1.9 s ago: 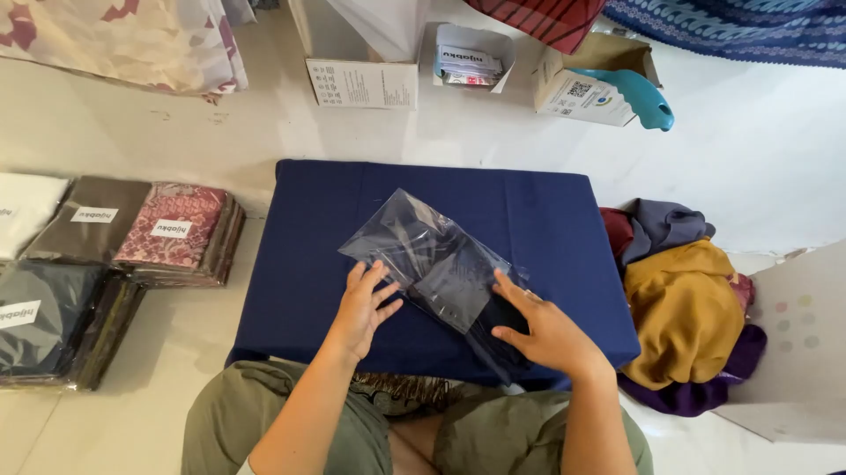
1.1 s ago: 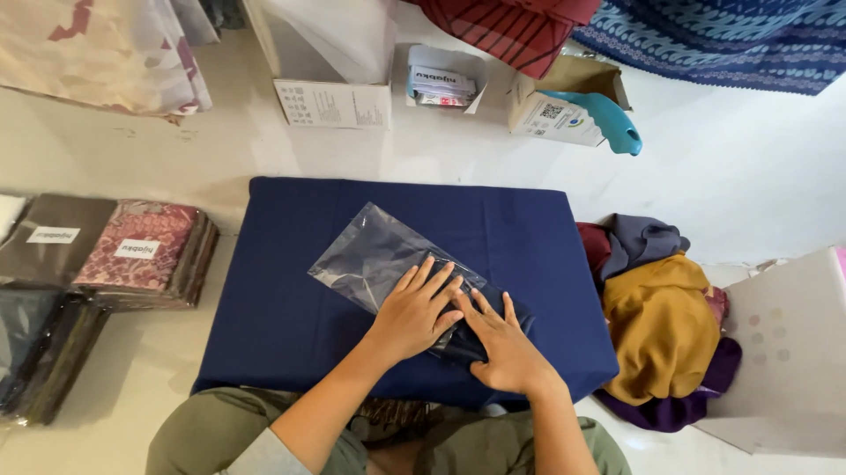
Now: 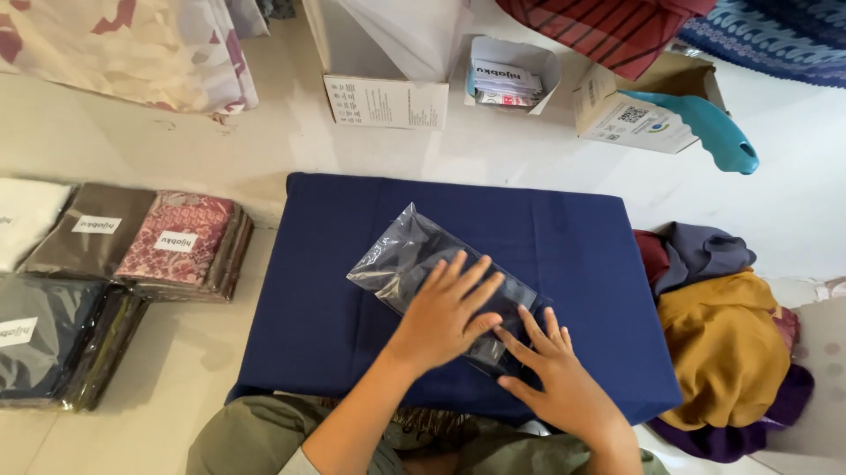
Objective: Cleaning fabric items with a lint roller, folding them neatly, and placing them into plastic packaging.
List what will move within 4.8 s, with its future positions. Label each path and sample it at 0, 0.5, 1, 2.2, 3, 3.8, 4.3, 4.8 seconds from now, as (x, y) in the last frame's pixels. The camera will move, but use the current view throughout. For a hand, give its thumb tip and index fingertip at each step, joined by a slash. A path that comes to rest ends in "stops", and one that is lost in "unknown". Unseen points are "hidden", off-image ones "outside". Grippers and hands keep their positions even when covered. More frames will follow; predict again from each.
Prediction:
clear plastic packaging bag: (442, 285) (447, 287) (445, 286) (444, 283) (444, 283) (444, 283) (452, 296) (459, 302)
folded dark navy scarf: (465, 301) (449, 289) (442, 283) (430, 275) (430, 275) (430, 275) (439, 295) (446, 300)
left hand: (499, 320)/(501, 274) (488, 316)/(481, 275) (488, 318)/(481, 272) (449, 285)/(434, 244) (453, 290)/(445, 250) (445, 288)/(437, 251) (452, 303)/(424, 265) (445, 301)/(431, 258)
right hand: (502, 377)/(493, 325) (488, 359)/(474, 323) (476, 350)/(474, 353) outside outside outside (599, 408)/(615, 384) (460, 319)/(497, 273)

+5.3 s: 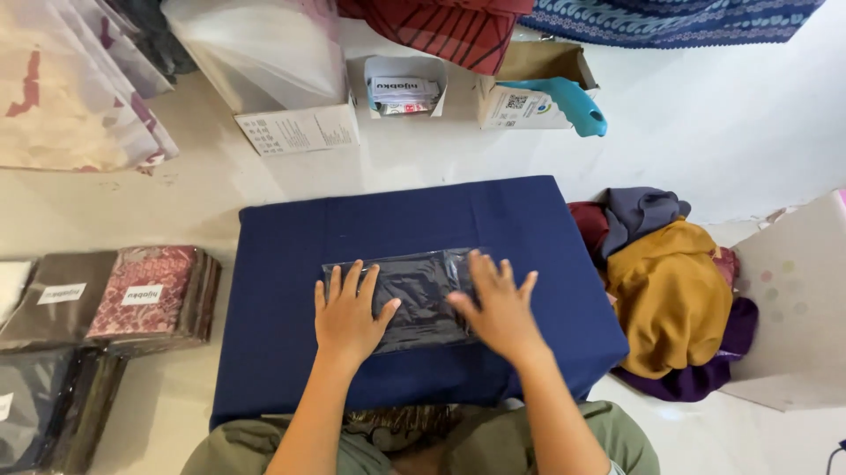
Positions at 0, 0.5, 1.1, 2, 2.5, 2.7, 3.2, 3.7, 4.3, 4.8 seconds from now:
clear plastic packaging bag: (410, 298) (408, 305) (404, 271) (406, 287) (399, 293) (397, 289) (437, 263) (398, 288) (421, 296) (414, 293)
folded dark navy scarf: (399, 301) (398, 305) (391, 274) (395, 288) (389, 298) (386, 295) (425, 277) (370, 299) (402, 298) (396, 292)
left hand: (397, 302)/(375, 269) (350, 279)/(347, 263) (351, 309)/(346, 295) (401, 308)/(378, 275) (423, 231)/(409, 227) (427, 227)/(421, 227) (403, 228)/(397, 234) (424, 219)/(422, 207) (400, 279)/(388, 247) (404, 302)/(380, 266)
right hand: (449, 300)/(472, 253) (465, 263)/(473, 228) (500, 264)/(500, 260) (471, 280)/(484, 250) (480, 288)/(503, 303) (465, 293)/(476, 315) (481, 284)/(484, 255) (456, 334)/(454, 347) (491, 293)/(500, 272) (411, 150)/(409, 129)

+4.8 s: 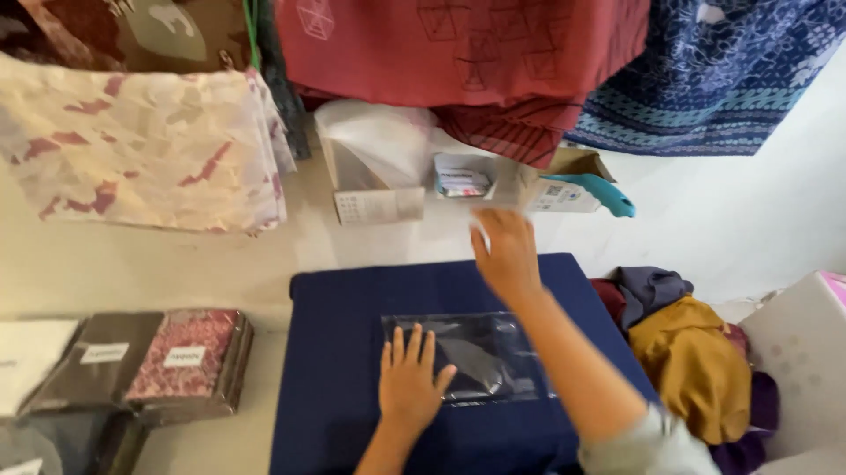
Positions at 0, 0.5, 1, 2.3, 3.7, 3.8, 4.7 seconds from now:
clear plastic packaging bag: (465, 358) (460, 358) (460, 358) (448, 360) (451, 359) (452, 359) (459, 361)
white hijabku label card: hidden hidden (497, 228) (468, 362) (455, 363) (454, 364) (438, 363)
left hand: (453, 367)/(430, 333) (443, 352)/(426, 323) (435, 349)/(422, 321) (450, 369)/(442, 345) (453, 372)/(443, 345) stops
right hand: (475, 228)/(474, 212) (475, 179)/(473, 188) (500, 224)/(503, 242) (473, 355)/(476, 343) (487, 358)/(473, 361) (484, 362)/(469, 366) (560, 326)/(525, 335)

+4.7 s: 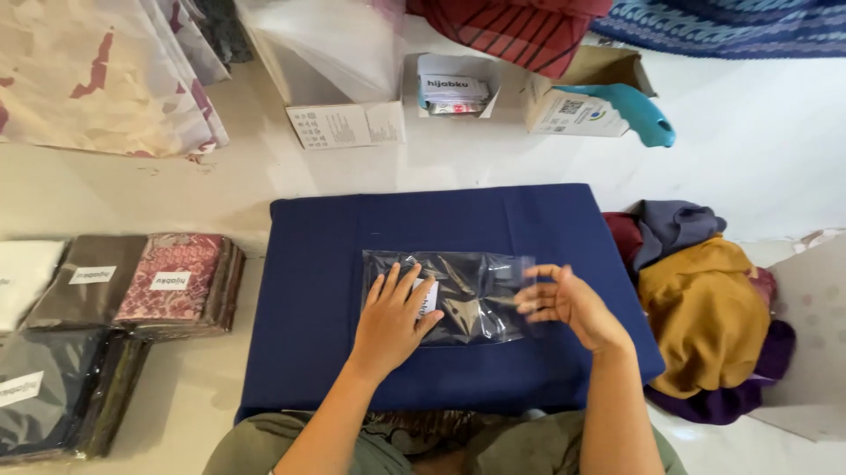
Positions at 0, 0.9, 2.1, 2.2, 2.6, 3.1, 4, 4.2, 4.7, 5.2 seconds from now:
clear plastic packaging bag: (446, 298) (458, 288) (461, 271) (456, 296) (455, 305) (451, 289) (453, 283) (454, 282) (447, 283) (447, 281)
folded dark navy scarf: (426, 298) (436, 288) (457, 256) (451, 279) (453, 284) (450, 282) (453, 276) (454, 276) (447, 280) (446, 279)
left hand: (444, 312)/(432, 280) (494, 254)/(488, 248) (424, 301)/(420, 294) (423, 347)/(421, 343) (418, 357)/(418, 356) (413, 342)/(404, 328) (389, 334)/(382, 307) (445, 305)/(435, 278) (459, 269)/(439, 239) (457, 272)/(441, 237)
right hand: (564, 265)/(524, 270) (536, 315)/(534, 290) (514, 293)/(516, 294) (509, 330)/(504, 331) (513, 351)/(510, 348) (507, 329)/(512, 328) (513, 318)/(512, 324) (508, 320)/(510, 325) (487, 289)/(489, 261) (451, 264)/(454, 232)

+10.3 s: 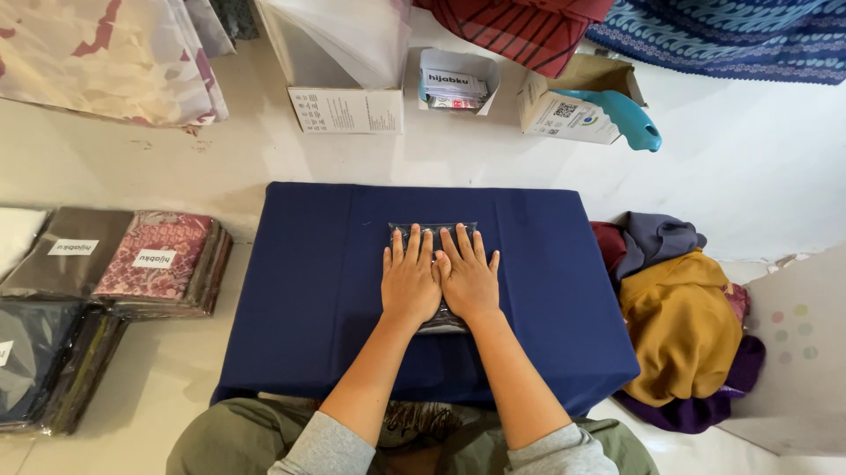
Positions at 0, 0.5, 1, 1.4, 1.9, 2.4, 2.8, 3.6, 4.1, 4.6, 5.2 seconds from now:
clear plastic packaging bag: (434, 277) (433, 277) (431, 279) (436, 278) (435, 280) (434, 271) (455, 342) (439, 311) (438, 311) (439, 311) (434, 315)
folded dark navy scarf: (434, 277) (433, 277) (431, 279) (436, 278) (435, 280) (434, 271) (454, 347) (439, 313) (438, 313) (439, 313) (434, 318)
white hijabku label card: hidden hidden hidden hidden hidden hidden (458, 354) hidden hidden hidden (440, 313)
left hand: (439, 263)/(429, 235) (436, 265)/(428, 236) (419, 255)/(419, 227) (430, 345)/(431, 318) (427, 342)/(426, 320) (406, 318)/(410, 304) (422, 284)/(396, 243) (439, 293)/(429, 256) (445, 292)/(434, 259) (445, 294)/(434, 261) (444, 285)/(445, 244)
right hand: (440, 254)/(442, 233) (440, 254)/(441, 234) (441, 255)/(442, 234) (453, 254)/(454, 228) (463, 344)/(460, 313) (478, 309)/(471, 298) (527, 275)/(517, 290) (442, 294)/(447, 259) (437, 293)/(443, 261) (437, 293)/(443, 263) (452, 284)/(470, 250)

